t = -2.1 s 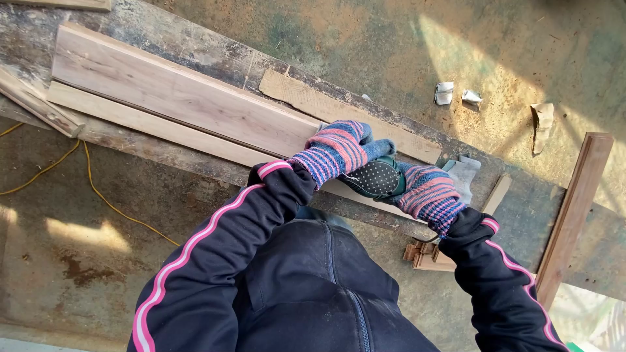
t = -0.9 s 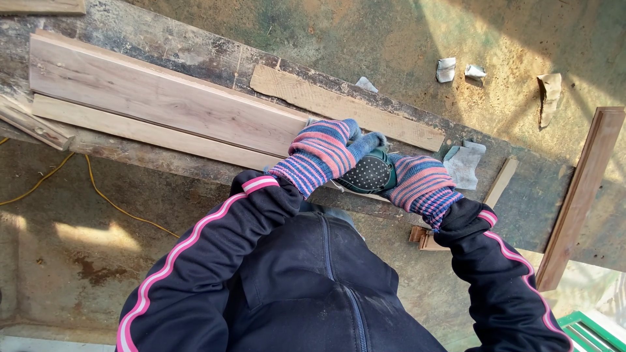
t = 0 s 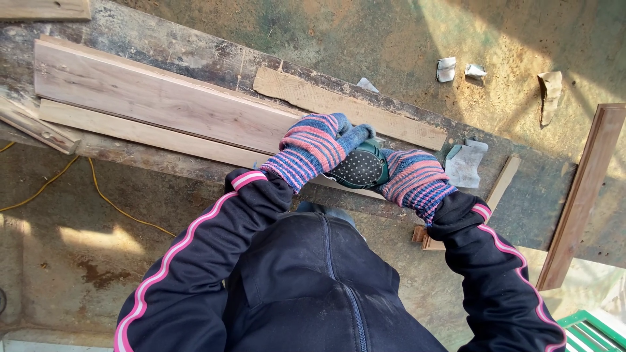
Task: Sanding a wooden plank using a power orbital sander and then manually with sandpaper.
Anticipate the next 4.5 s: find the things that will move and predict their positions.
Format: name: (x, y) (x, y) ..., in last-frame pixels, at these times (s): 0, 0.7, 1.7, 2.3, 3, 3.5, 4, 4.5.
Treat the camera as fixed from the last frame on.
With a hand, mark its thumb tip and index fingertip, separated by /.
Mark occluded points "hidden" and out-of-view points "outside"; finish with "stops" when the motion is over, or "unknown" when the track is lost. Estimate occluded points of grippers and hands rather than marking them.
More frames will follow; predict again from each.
green power sander with dotted black top: (358, 167) (345, 165) (342, 169) (342, 169) (311, 161) (306, 161) (291, 161) (280, 162)
left hand: (369, 135)/(346, 136) (353, 131)/(328, 135) (349, 135)/(327, 137) (348, 134)/(328, 135) (312, 126)/(302, 124) (307, 122)/(288, 127) (288, 118)/(274, 126) (277, 116)/(265, 127)
right hand: (378, 187)/(383, 170) (368, 189)/(375, 174) (367, 189)/(376, 175) (362, 188)/(371, 173) (329, 179)/(333, 165) (323, 181)/(331, 168) (308, 183)/(315, 169) (299, 186)/(316, 175)

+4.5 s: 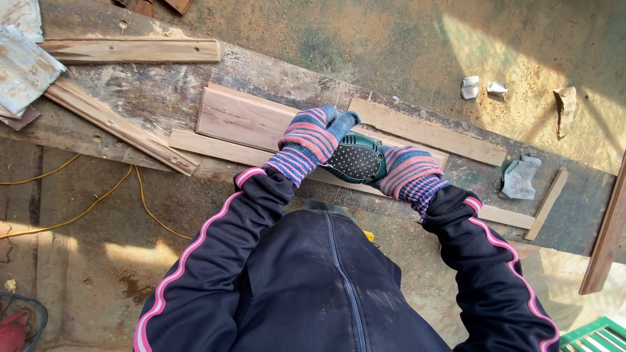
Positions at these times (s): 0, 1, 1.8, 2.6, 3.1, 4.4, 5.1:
green power sander with dotted black top: (353, 160) (332, 149) (312, 140) (295, 121) (230, 113) (491, 181) (484, 179)
left hand: (356, 118)/(336, 129) (332, 106)/(315, 115) (308, 94)/(291, 105) (290, 68)/(280, 81) (200, 51)/(210, 67) (512, 156)/(479, 156) (505, 154)/(471, 154)
right hand: (372, 182)/(384, 171) (347, 171)/(360, 159) (336, 164)/(348, 152) (322, 143)/(331, 131) (304, 149)/(305, 140) (510, 195)/(506, 182) (501, 194)/(498, 181)

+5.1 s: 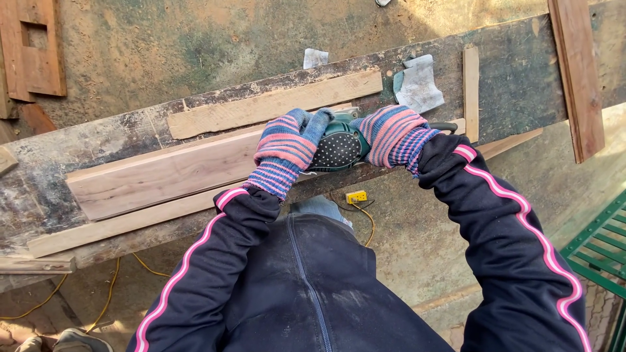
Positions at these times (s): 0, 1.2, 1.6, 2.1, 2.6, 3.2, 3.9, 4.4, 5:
green power sander with dotted black top: (337, 148) (302, 157) (282, 165) (262, 177) (244, 180) (209, 191) (121, 196) (195, 179) (416, 122)
left hand: (328, 116)/(311, 127) (286, 124)/(276, 133) (264, 135)/(257, 139) (243, 147)/(237, 154) (222, 153)/(219, 153) (184, 168)/(187, 158) (86, 151)/(102, 154) (167, 139)/(174, 138) (418, 92)/(393, 98)
right hand: (369, 152)/(365, 136) (337, 161)/(336, 147) (314, 167)/(311, 150) (293, 180)/(292, 164) (275, 186)/(274, 171) (248, 199)/(249, 183) (172, 203)/(175, 197) (250, 191)/(246, 177) (432, 139)/(422, 122)

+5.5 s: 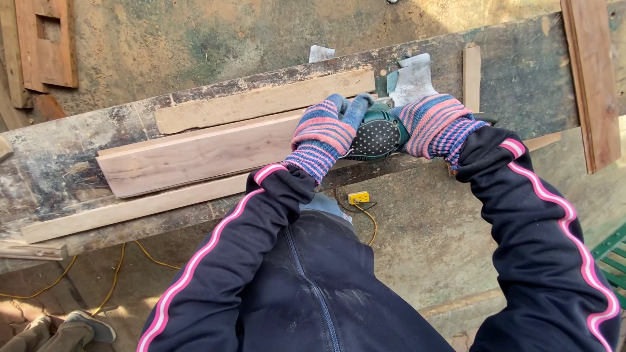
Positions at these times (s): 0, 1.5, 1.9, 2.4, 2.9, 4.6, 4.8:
green power sander with dotted black top: (376, 135) (316, 163) (288, 165) (258, 168) (222, 178) (186, 177) (315, 161)
left hand: (368, 102)/(348, 114) (302, 133)/(293, 139) (270, 131)/(263, 141) (234, 134)/(233, 144) (197, 144)/(200, 151) (155, 136)/(167, 132) (299, 132)/(293, 128)
right hand: (400, 143)/(392, 128) (336, 171)/(338, 153) (310, 171)/(316, 155) (278, 176)/(285, 161) (255, 185)/(258, 172) (238, 196)/(236, 178) (356, 175)/(356, 157)

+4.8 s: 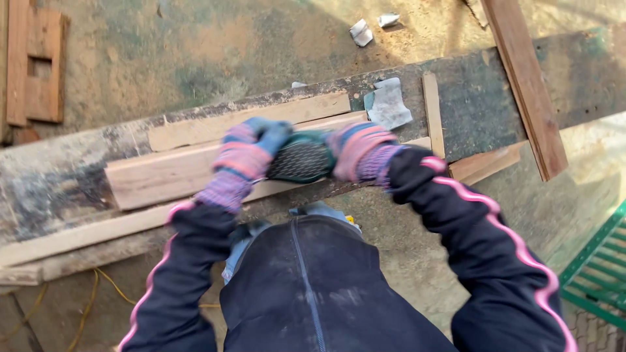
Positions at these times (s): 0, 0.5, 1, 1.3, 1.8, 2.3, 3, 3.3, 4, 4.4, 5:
green power sander with dotted black top: (300, 159) (386, 135) (378, 139) (376, 139) (375, 136) (360, 139) (334, 152) (322, 153) (278, 164) (247, 175) (212, 181)
left hand: (284, 131)/(279, 132) (385, 107)/(364, 115) (379, 108)/(354, 119) (379, 106)/(354, 117) (374, 106)/(350, 118) (358, 110)/(336, 123) (329, 125)/(312, 138) (314, 126)/(299, 137) (267, 134)/(256, 144) (234, 143)/(226, 154) (188, 144)/(186, 155)
right hand: (339, 169)/(337, 155) (400, 147)/(391, 131) (403, 138)/(395, 124) (400, 138)/(394, 126) (395, 139)/(389, 124) (383, 144)/(379, 131) (364, 155)/(359, 143) (352, 156)/(349, 144) (307, 168)/(305, 154) (281, 180)/(286, 168) (247, 177)/(250, 166)

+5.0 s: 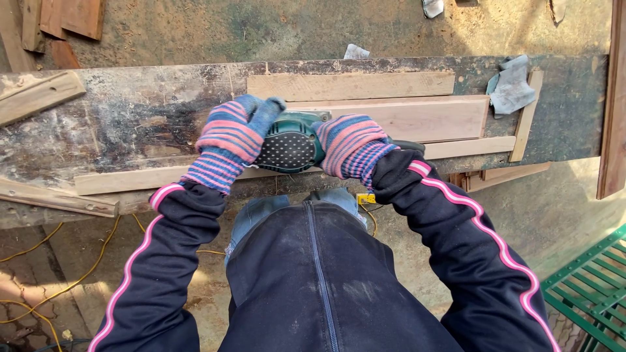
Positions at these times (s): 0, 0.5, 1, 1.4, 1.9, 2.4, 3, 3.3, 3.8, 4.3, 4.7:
green power sander with dotted black top: (289, 147) (182, 135) (229, 143) (468, 134) (487, 132) (479, 136) (472, 135) (473, 137) (462, 141) (439, 141) (420, 144)
left hand: (281, 105)/(266, 114) (174, 79)/(180, 87) (230, 101)/(236, 102) (489, 103)/(451, 109) (525, 101)/(484, 110) (515, 106)/(477, 114) (495, 104)/(458, 116) (486, 107)/(450, 117) (468, 113)/(435, 123) (442, 109)/(410, 122) (421, 112)/(391, 126)
right hand: (322, 149)/(325, 138) (244, 154)/(242, 147) (292, 160)/(285, 150) (484, 151)/(480, 135) (464, 91)/(473, 70) (463, 121)/(466, 104) (484, 132)/(481, 117) (500, 143)/(496, 129) (486, 148)/(487, 138) (469, 152)/(466, 136) (452, 155)/(448, 138)

